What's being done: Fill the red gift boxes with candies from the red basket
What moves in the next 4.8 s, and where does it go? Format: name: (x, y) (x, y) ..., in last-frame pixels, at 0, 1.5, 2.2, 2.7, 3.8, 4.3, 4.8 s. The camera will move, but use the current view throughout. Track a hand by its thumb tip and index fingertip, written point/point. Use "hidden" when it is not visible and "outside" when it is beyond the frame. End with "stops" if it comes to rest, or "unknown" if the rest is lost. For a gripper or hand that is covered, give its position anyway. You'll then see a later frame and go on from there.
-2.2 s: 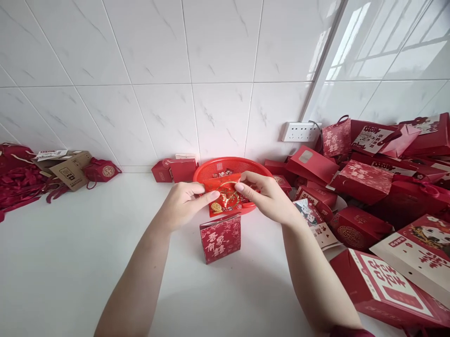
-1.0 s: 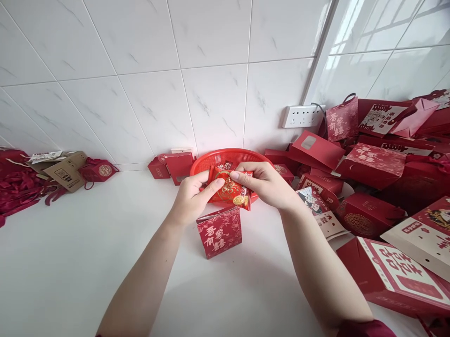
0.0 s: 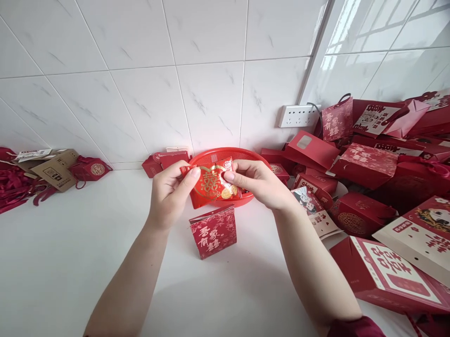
red floral gift box: (214, 232) (215, 240) (205, 239) (208, 237) (214, 237) (211, 239) (214, 237)
red and gold snack packet: (213, 183) (225, 211) (219, 251) (227, 260) (234, 232) (237, 235) (231, 240)
left hand: (199, 170)/(190, 189) (214, 227)/(222, 205) (214, 213)/(197, 228) (212, 211)/(210, 223) (219, 247)/(225, 223) (205, 238)/(220, 215) unknown
right hand: (226, 174)/(229, 185) (230, 199)/(234, 200) (219, 241)/(223, 248) (228, 251)/(228, 256) (241, 214)/(249, 221) (247, 217)/(252, 226) (233, 232)/(240, 233)

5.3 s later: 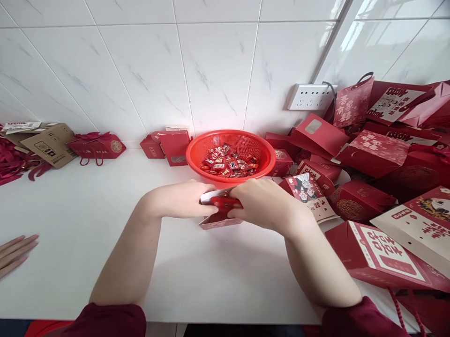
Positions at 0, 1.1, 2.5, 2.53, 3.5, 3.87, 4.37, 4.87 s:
red floral gift box: (219, 213) (224, 203) (222, 222) (222, 223) (222, 223) (222, 218) (224, 205) (223, 203)
left hand: (216, 207)/(222, 204) (209, 187)/(192, 180) (217, 221)/(204, 229) (217, 220)/(206, 228) (216, 224)/(206, 221) (214, 219)/(209, 221) unknown

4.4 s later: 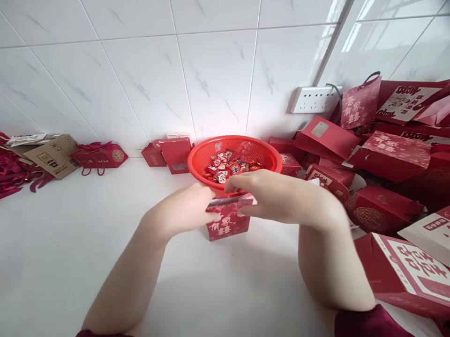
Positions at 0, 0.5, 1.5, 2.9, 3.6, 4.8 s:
red floral gift box: (229, 217) (227, 215) hidden (175, 163) (175, 163) (163, 152)
red and cream gift box with cartoon couple: (314, 183) (314, 183) (314, 183) (314, 183) (319, 199) (316, 194)
right hand: (245, 203)/(237, 201) (240, 188)/(246, 201) (262, 174)/(262, 176) (287, 162)/(286, 163) (316, 173)/(319, 175) (331, 174)/(294, 133)

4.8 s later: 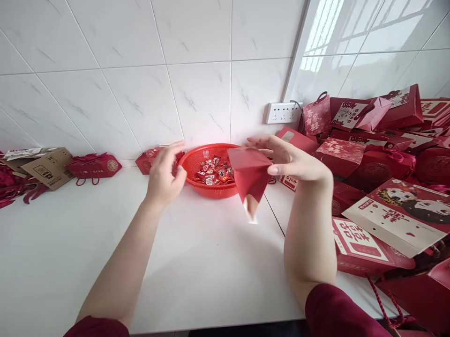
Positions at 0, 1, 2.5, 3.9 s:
red and cream gift box with cartoon couple: (250, 180) hidden (214, 222) (210, 222)
right hand: (266, 169)/(249, 143) (218, 184)/(217, 189) (233, 212)/(227, 203) unknown

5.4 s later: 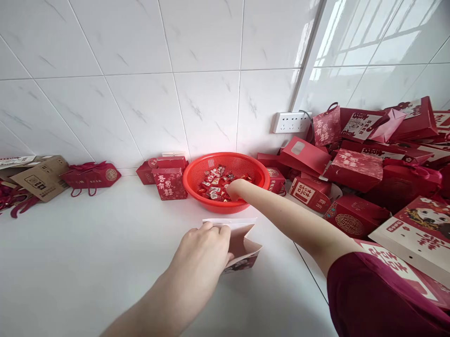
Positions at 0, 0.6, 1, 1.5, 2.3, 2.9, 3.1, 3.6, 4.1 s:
small red and white wrapped candies: hidden hidden (225, 195) (234, 197) (229, 200) (222, 194) (224, 191) (223, 196) (227, 204)
left hand: (229, 250)/(225, 253) (225, 237)/(221, 243) (225, 238)/(230, 238) (233, 226)/(230, 224) (221, 194)/(225, 183) (230, 202)/(230, 188) (229, 197)/(227, 203) (221, 199)/(222, 200) (222, 207)/(225, 204)
right hand: (223, 195)/(224, 192) (228, 203)/(229, 201) (218, 204)/(215, 207) (246, 207)/(237, 200) (230, 204)/(221, 194) (228, 201)/(225, 198) (230, 197)/(227, 194) (228, 208)/(227, 200) (234, 213)/(232, 207)

